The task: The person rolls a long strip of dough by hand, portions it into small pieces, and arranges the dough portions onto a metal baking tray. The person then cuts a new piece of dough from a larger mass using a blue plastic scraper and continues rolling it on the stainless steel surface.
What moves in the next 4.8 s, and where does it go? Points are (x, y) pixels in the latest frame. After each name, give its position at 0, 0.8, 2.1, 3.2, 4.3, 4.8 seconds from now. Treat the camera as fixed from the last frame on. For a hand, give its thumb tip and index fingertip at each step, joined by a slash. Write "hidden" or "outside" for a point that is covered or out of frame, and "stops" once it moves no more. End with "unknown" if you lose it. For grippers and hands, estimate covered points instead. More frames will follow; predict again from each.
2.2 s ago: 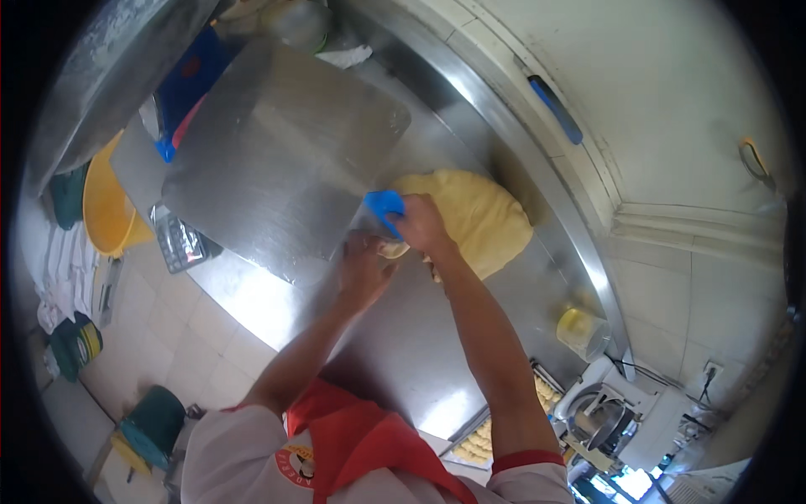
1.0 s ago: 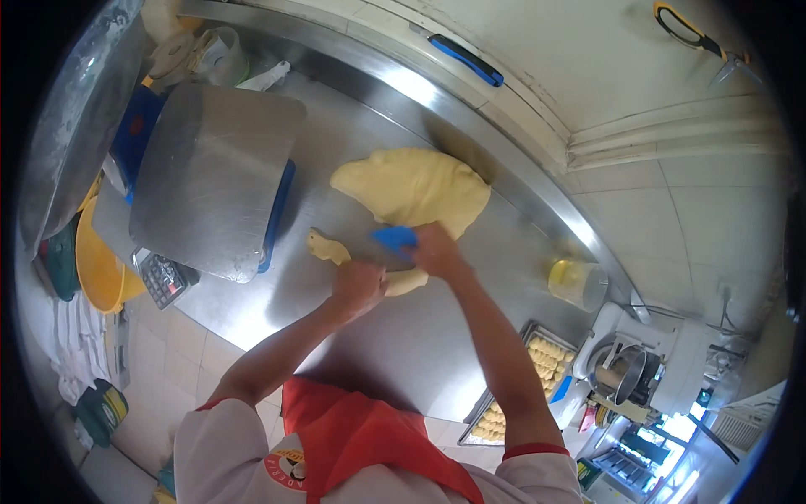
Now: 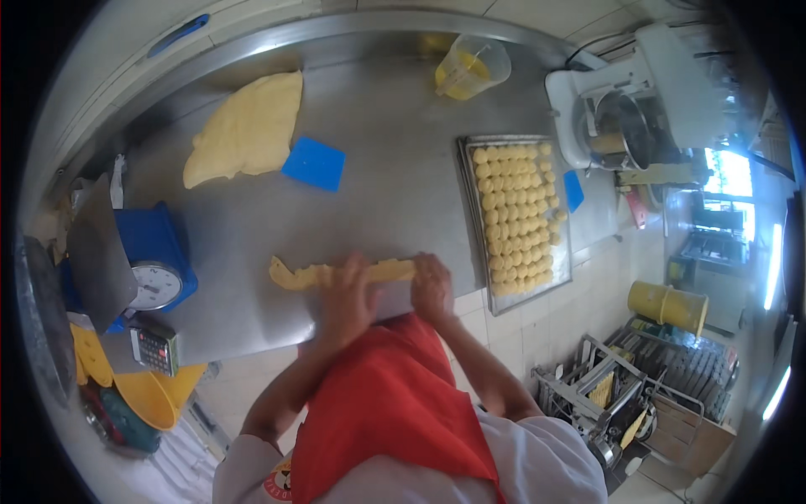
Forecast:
long strip of dough: (343, 272) (356, 233) (378, 260) (343, 262) (359, 253) (359, 253)
metal baking tray full of dough balls: (518, 219) (518, 219) (518, 219) (518, 219) (544, 252) (613, 295)
left hand: (375, 290)/(366, 263) (400, 193)/(381, 170) (458, 276)/(456, 262) (432, 256)/(423, 244) (488, 279)/(497, 266) (570, 314)/(575, 304)
right hand: (406, 280)/(408, 257) (413, 197)/(436, 176) (563, 273)/(561, 275) (513, 301)/(500, 300) (561, 307)/(562, 299) (599, 350)/(601, 336)

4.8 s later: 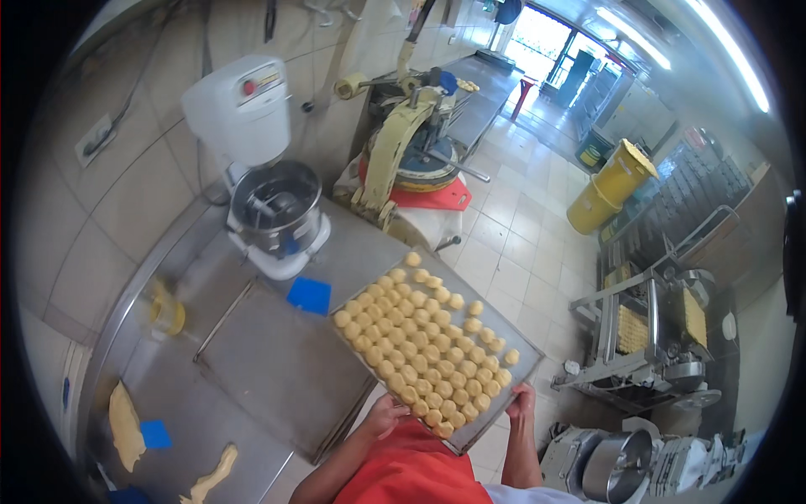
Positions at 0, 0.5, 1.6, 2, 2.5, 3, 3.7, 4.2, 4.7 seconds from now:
metal baking tray full of dough balls: (435, 349) (483, 260) (457, 162) stops
left hand: (409, 409)/(413, 391) (461, 292)/(464, 283) (519, 161)/(513, 163) (510, 85)/(505, 80) (440, 14)/(441, 7) (435, 14)/(438, 5) (429, 15)/(431, 7) stops
right hand: (513, 388)/(508, 368) (533, 295)/(526, 282) (514, 189)/(511, 190) (530, 164)/(528, 165) (526, 145)/(525, 151) (502, 112)/(503, 106) (495, 104)/(496, 100) stops

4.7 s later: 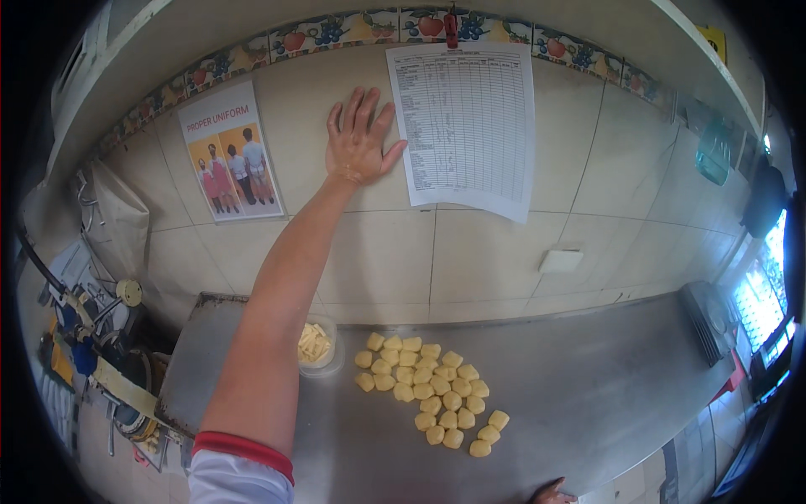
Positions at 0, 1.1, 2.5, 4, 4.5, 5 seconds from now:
left hand: (401, 143)/(391, 106) (403, 145)/(393, 107) outside unknown
right hand: (555, 483)/(570, 480) (553, 484)/(572, 483) outside (75, 425)/(79, 425) (67, 380)/(70, 377) (76, 356)/(78, 348)

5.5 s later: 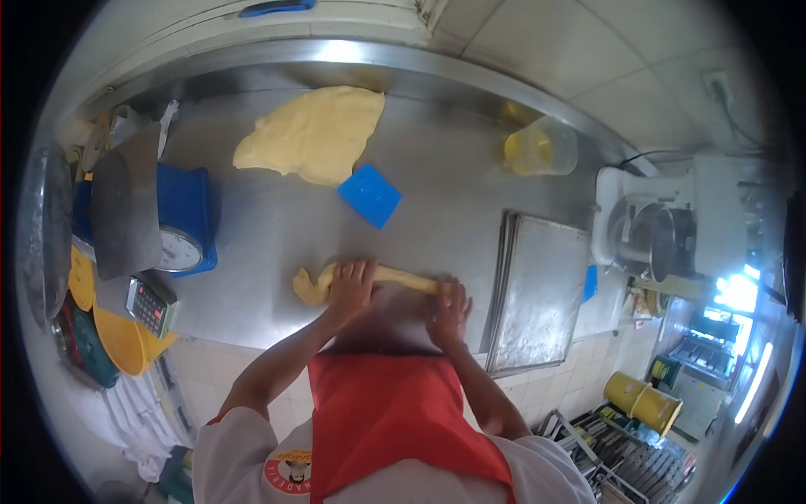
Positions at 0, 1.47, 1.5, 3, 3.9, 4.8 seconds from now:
long strip of dough: (375, 273) (379, 292) (379, 292) (376, 293) (370, 293) (360, 296)
small dough piece: hidden hidden hidden (471, 288) (551, 235) (548, 233)
left hand: (382, 296)/(372, 268) (453, 282)/(458, 264) (450, 283)/(457, 265) (452, 293)/(456, 276) (432, 290)/(441, 267) (434, 288)/(429, 279)
right hand: (430, 306)/(441, 283) (523, 242)/(527, 238) (521, 233)/(526, 229) (461, 286)/(459, 278) (534, 239)/(542, 239) (538, 257)/(535, 252)

